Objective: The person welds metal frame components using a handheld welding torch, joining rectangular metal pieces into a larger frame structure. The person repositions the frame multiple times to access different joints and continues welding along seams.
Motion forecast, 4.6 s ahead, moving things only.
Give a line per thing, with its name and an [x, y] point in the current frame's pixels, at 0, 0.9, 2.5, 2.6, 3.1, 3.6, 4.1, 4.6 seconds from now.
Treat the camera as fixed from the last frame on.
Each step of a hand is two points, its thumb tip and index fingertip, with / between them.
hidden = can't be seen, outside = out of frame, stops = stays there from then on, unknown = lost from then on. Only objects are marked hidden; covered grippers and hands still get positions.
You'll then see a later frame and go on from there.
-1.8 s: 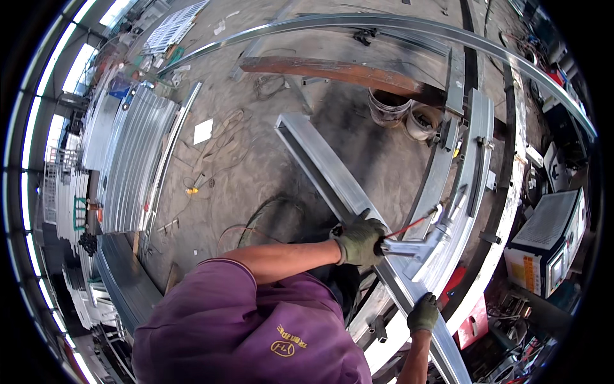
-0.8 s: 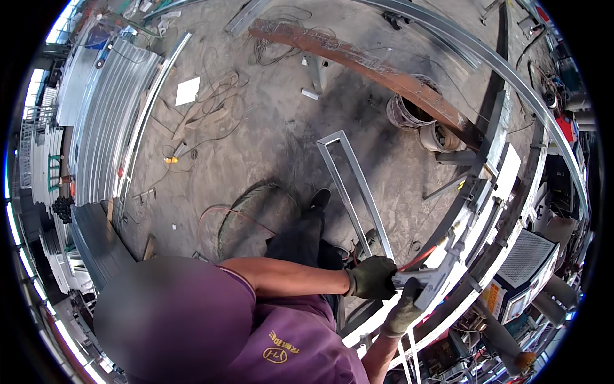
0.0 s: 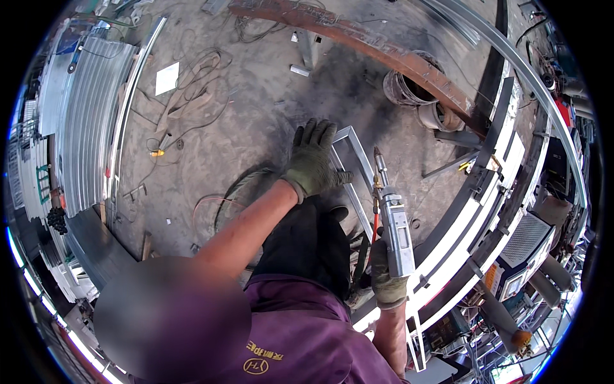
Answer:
silver handheld welding torch: [396, 227] [383, 220] [359, 210] [359, 208] [359, 209] stops
left hand: [347, 174]/[331, 126] [342, 176]/[334, 121] [340, 184]/[338, 134] stops
right hand: [373, 246]/[376, 238] [363, 237]/[370, 230] [331, 220]/[342, 207] [335, 217]/[342, 207] [333, 219]/[343, 208] [335, 222]/[344, 209] [337, 227]/[346, 218] [335, 224]/[344, 213]

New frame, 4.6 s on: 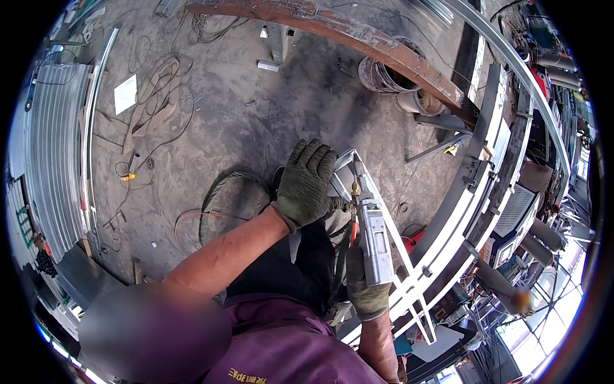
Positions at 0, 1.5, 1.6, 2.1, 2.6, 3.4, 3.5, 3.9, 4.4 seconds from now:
silver handheld welding torch: [374, 236] [370, 237] [370, 238] [369, 240] [367, 243] [380, 252] [382, 251] [409, 241] [397, 233]
left hand: [344, 206]/[333, 151] [345, 202]/[336, 147] [343, 203]/[334, 149] [342, 203]/[336, 149] [341, 201]/[334, 148] [316, 236]/[310, 212] [323, 249]/[321, 229] [366, 304]/[374, 283] [365, 296]/[370, 260]
right hand: [348, 253]/[355, 239] [343, 253]/[352, 243] [343, 254]/[352, 245] [342, 255]/[352, 248] [340, 257]/[351, 250] [360, 265]/[363, 257] [361, 264]/[363, 255] [380, 259]/[381, 248] [361, 255]/[367, 239]

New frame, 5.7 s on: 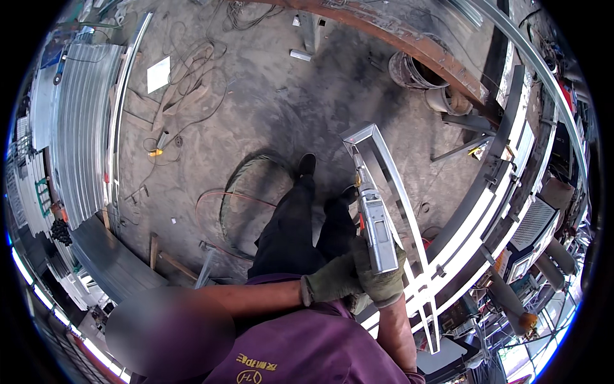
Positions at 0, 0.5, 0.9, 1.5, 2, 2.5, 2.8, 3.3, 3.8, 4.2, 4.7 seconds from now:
silver handheld welding torch: [376, 225] [374, 224] [373, 225] [372, 227] [372, 227] [346, 217] [344, 225] [397, 220] [399, 215] [420, 225] [443, 225]
hammer with metal tube handle: [504, 200] [504, 200] [504, 200] [504, 200] [504, 200] [504, 200] [504, 200] [506, 219] [507, 237] [508, 250] [414, 104]
left hand: [374, 289]/[379, 275] [369, 288]/[376, 272] [368, 290]/[375, 273] [364, 290]/[371, 274] [366, 291]/[371, 271] [354, 285]/[367, 264] [344, 289]/[358, 264] [379, 227]/[388, 230] [389, 221]/[397, 221] [396, 232]/[394, 219] [408, 238]/[406, 218]
right hand: [352, 250]/[360, 239] [349, 249]/[355, 240] [348, 247]/[356, 241] [347, 247]/[356, 241] [347, 246]/[357, 240] [336, 246]/[349, 233] [339, 257]/[359, 236] [487, 227]/[494, 224] [486, 216]/[485, 223] [520, 223]/[511, 230] [438, 112]/[445, 110]

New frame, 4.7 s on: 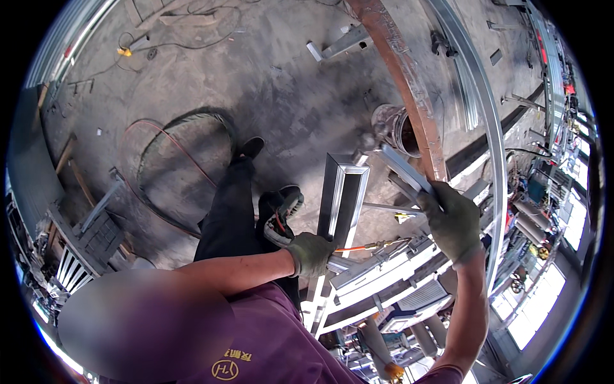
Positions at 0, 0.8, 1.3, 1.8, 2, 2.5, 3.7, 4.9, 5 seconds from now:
silver handheld welding torch: [365, 269] [373, 277] [371, 281] [370, 282] [369, 284] [358, 286] [322, 295] [327, 297] [327, 296]
hammer with metal tube handle: [405, 169] [385, 161] [374, 141] [388, 144] [343, 161] [415, 167] [411, 193] [404, 159] [405, 158]
left hand: [329, 267]/[332, 247] [334, 273]/[336, 259] [333, 274]/[336, 261] [333, 278]/[336, 260] [332, 277]/[335, 260] [331, 275]/[330, 261] [302, 272]/[316, 255] [305, 279]/[314, 260] [305, 279]/[315, 259]
right hand: [427, 192]/[430, 192] [392, 158]/[409, 168] [385, 152]/[398, 159] [401, 161]/[407, 154] [371, 170]/[370, 153] [421, 201]/[417, 204] [390, 232]/[388, 235] [406, 174]/[406, 178] [406, 181]/[406, 185]

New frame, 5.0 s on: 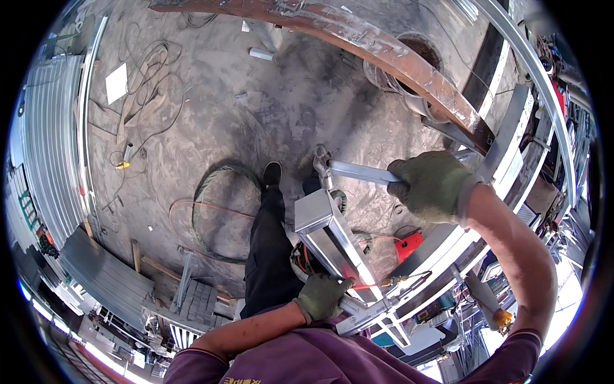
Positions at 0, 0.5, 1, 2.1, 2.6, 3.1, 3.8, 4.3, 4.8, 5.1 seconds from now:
silver handheld welding torch: [370, 314] [373, 311] [371, 311] [357, 271] [390, 281] [337, 334] [241, 284] [226, 248] stops
hammer with metal tube handle: [365, 173] [379, 153] [396, 202] [466, 241] [474, 270] [474, 270] hidden hidden hidden hidden
left hand: [343, 304]/[350, 280] [344, 301]/[353, 277] [344, 299]/[350, 274] [354, 292]/[360, 280] [373, 293]/[375, 269] [283, 321]/[315, 302] [165, 280]/[179, 260] [143, 252]/[153, 226] [140, 245]/[152, 219] [142, 240]/[156, 223]
right hand: [394, 186]/[402, 184] [419, 191]/[425, 189] [424, 222]/[430, 217] [449, 251]/[454, 248] [359, 308]/[381, 285] [327, 335]/[340, 312] [216, 289]/[225, 283] [197, 245]/[212, 244] [200, 241]/[218, 241] [199, 237]/[213, 237]

